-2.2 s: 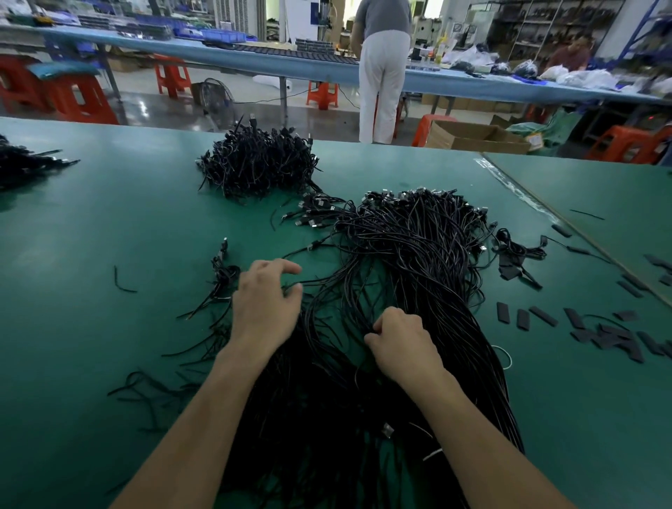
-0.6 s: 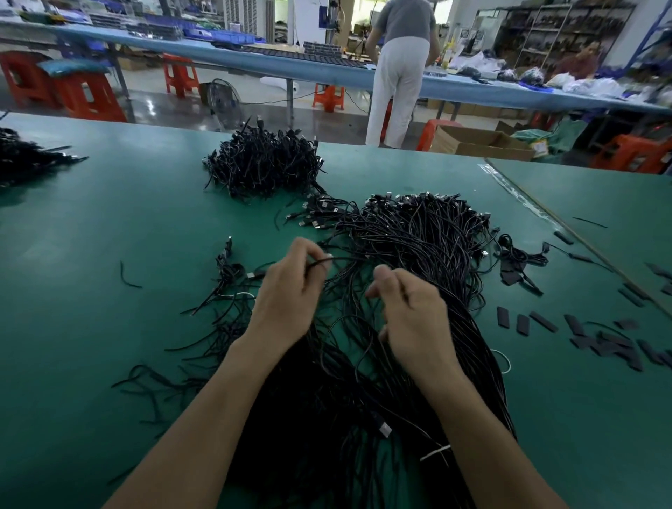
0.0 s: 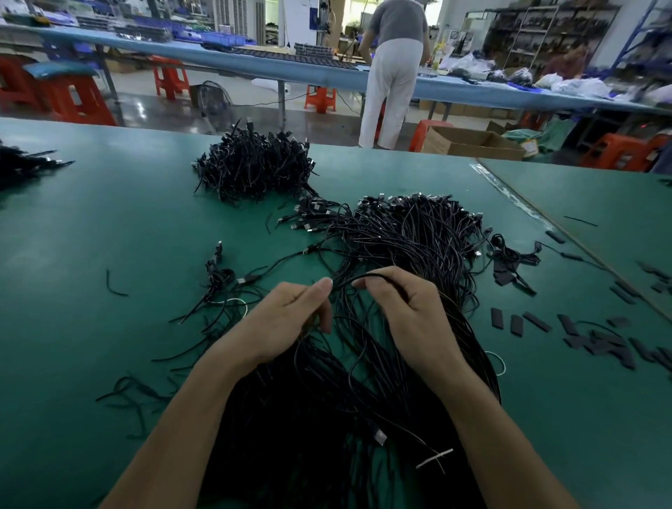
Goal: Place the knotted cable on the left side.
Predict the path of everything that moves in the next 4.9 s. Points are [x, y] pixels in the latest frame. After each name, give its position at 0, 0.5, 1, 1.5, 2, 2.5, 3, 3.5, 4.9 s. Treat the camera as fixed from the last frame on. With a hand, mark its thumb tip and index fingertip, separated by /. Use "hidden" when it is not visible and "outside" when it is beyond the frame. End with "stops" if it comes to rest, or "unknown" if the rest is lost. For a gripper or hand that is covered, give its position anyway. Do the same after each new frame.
black USB cable: [352, 279] [319, 279] [301, 299] [298, 277] [300, 313] [299, 275] [279, 317] [319, 323] [289, 285]
left hand: [328, 275]/[326, 331] [291, 266]/[308, 283] [313, 261]/[355, 282] [320, 273]/[336, 298] [313, 258]/[343, 304] [327, 273]/[345, 287] [294, 245]/[300, 286] [325, 275]/[331, 327] [283, 255]/[276, 312]
right hand: [369, 274]/[354, 287] [355, 277]/[343, 307] [330, 292]/[312, 296] [313, 308]/[314, 312] [330, 280]/[329, 307] [322, 309]/[327, 321] [330, 290]/[327, 315] [321, 308]/[320, 322] [302, 371]/[319, 339]

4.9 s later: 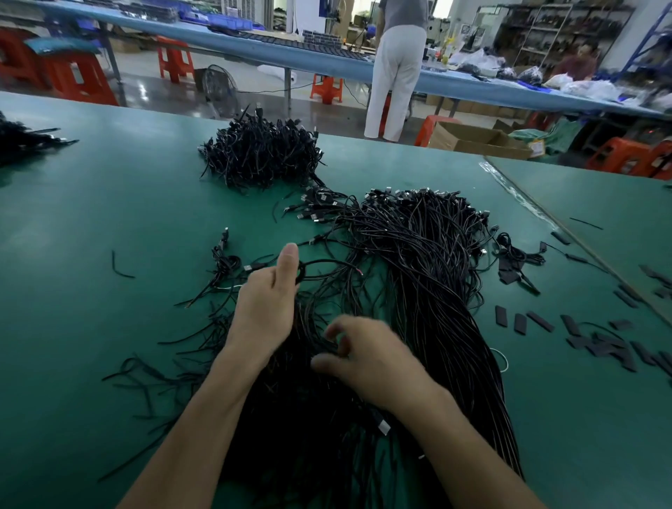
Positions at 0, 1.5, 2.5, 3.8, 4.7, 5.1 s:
black USB cable: [301, 273] [297, 272] [320, 272] [336, 321] [348, 287] [352, 268]
black twist tie: hidden hidden [289, 249] hidden [350, 280] [354, 275]
left hand: [296, 242]/[287, 299] [282, 244]/[301, 296] [306, 237]/[338, 268] [361, 328]/[355, 346] [350, 288]/[364, 280] [348, 277]/[362, 258]
right hand: [309, 359]/[326, 329] [307, 355]/[306, 363] [324, 281]/[317, 284] [330, 310]/[327, 301] [358, 274]/[354, 283] [359, 270]/[348, 280]

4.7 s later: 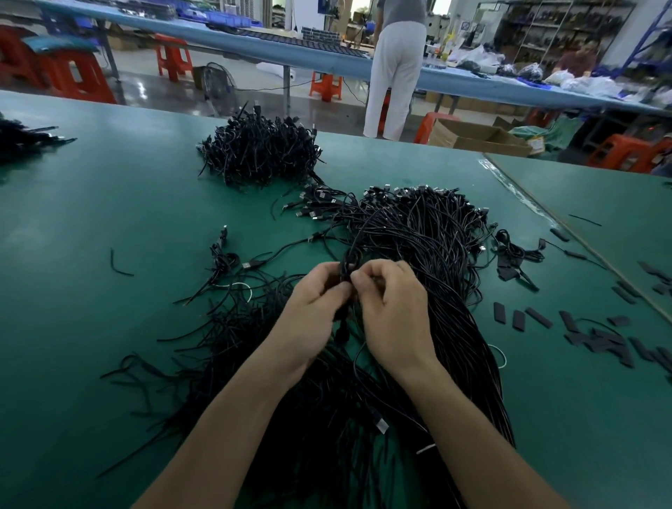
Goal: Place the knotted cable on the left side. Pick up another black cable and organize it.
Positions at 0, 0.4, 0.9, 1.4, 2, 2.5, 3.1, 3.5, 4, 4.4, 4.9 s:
black USB cable: [345, 283] [349, 265] [344, 263] [351, 302] [338, 298] [347, 263] [346, 286] [232, 253] [232, 259] stops
black twist tie: [348, 277] [352, 272] [349, 273] hidden hidden [347, 273] [342, 295] hidden hidden hidden hidden
left hand: [348, 285]/[362, 276] [346, 274]/[359, 255] [350, 286]/[343, 243] [337, 278]/[365, 279] [343, 256]/[359, 290] [347, 285]/[359, 257] [338, 305]/[348, 277] [239, 267]/[236, 246] [277, 279]/[277, 255] [286, 279]/[302, 272] [289, 280]/[305, 275]
right hand: [355, 271]/[351, 279] [357, 266]/[345, 276] [354, 268]/[344, 286] [363, 257]/[354, 266] [347, 273]/[339, 277] [350, 270]/[336, 277] [344, 293]/[340, 304] [379, 335]/[388, 329] [391, 331]/[386, 336] [354, 330]/[353, 327] [355, 323]/[359, 323]

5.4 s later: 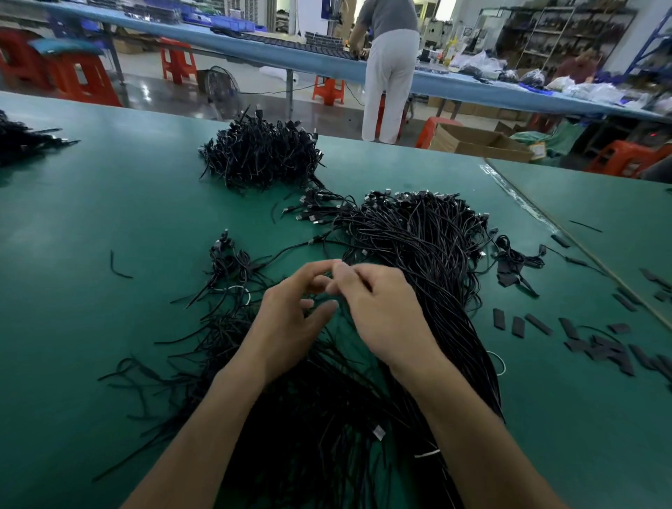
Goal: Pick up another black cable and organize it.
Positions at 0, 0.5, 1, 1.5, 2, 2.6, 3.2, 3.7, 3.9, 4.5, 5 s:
black USB cable: [334, 281] [274, 283] [302, 285] [316, 243] [327, 240] [290, 304] [315, 294] [299, 286] [316, 277] [282, 284] [320, 309]
left hand: [335, 301]/[344, 258] [201, 242]/[247, 238] [277, 240]/[276, 263] [277, 233]/[276, 248] [320, 256]/[311, 296] [283, 241]/[315, 236] [320, 246]/[317, 318] [288, 235]/[318, 224] [331, 271]/[343, 302] [272, 222]/[302, 253] [329, 264]/[336, 325]
right hand: [337, 263]/[328, 293] [310, 294]/[349, 329] [335, 267]/[320, 282] [379, 237]/[365, 250] [401, 234]/[383, 243] [309, 328]/[304, 339] [325, 270]/[333, 279] [320, 294]/[322, 322] [327, 283]/[344, 302] [323, 286]/[318, 321] [330, 291]/[337, 292]

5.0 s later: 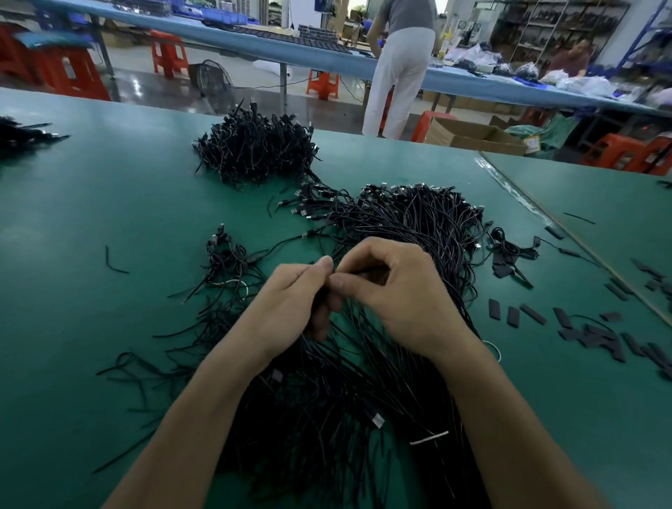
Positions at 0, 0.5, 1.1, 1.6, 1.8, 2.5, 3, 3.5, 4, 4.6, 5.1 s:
black USB cable: [318, 299] [331, 319] [325, 295] [284, 252] [286, 252] [292, 255] [332, 277] [312, 261] [301, 258] [321, 313] [326, 317]
black twist tie: hidden hidden hidden hidden hidden hidden [349, 276] [288, 260] hidden hidden hidden
left hand: [326, 255]/[334, 315] [333, 257]/[311, 311] [319, 244]/[340, 311] [272, 226]/[280, 279] [272, 223]/[277, 278] [272, 226]/[306, 278] [329, 237]/[327, 306] [291, 229]/[328, 238] [293, 232]/[299, 287] [351, 357]/[321, 332] [349, 339]/[329, 337]
right hand: [328, 281]/[335, 282] [330, 282]/[341, 282] [328, 263]/[336, 264] [289, 354]/[293, 323] [283, 358]/[288, 342] [291, 332]/[292, 342] [373, 230]/[365, 237] [325, 253]/[319, 260] [300, 284]/[301, 281] [317, 289]/[317, 285] [314, 303]/[323, 302]

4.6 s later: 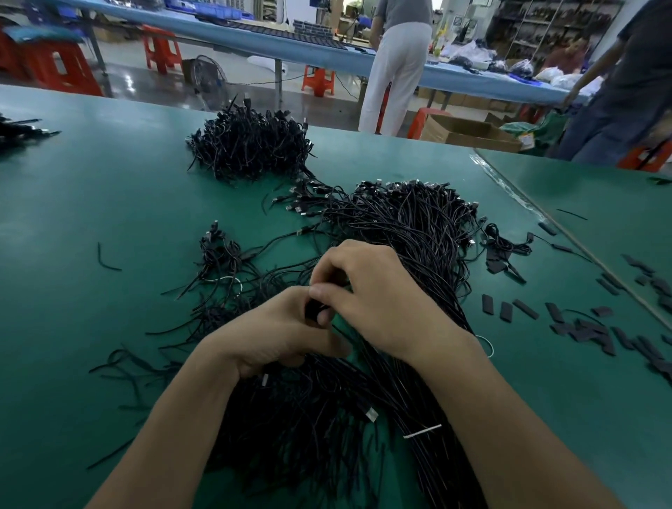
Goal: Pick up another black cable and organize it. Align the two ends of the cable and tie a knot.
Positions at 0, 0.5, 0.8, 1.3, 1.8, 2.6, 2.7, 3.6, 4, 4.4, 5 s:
black USB cable: [315, 309] [320, 313] [310, 302] [329, 268] [333, 263] [312, 285] [321, 281] [320, 269] [332, 250] [320, 248] [343, 295]
black twist tie: hidden hidden hidden [331, 259] [325, 266] [316, 277] [325, 273] [329, 262] [332, 256] [326, 261] hidden
left hand: [345, 351]/[314, 328] [343, 334]/[323, 333] [333, 304]/[328, 313] [326, 263]/[339, 254] [310, 256]/[343, 244] [296, 231]/[305, 249] [306, 235]/[324, 249] [330, 245]/[341, 284] [336, 263]/[349, 270] [331, 267]/[331, 250] [335, 261]/[325, 228]
right hand: [311, 284]/[310, 281] [308, 298]/[317, 297] [308, 282]/[315, 286] [337, 248]/[331, 255] [342, 249]/[329, 262] [316, 273]/[313, 287] [326, 271]/[324, 285] [331, 248]/[330, 255] [334, 248]/[336, 252] [328, 256]/[323, 265] [340, 270]/[330, 287]

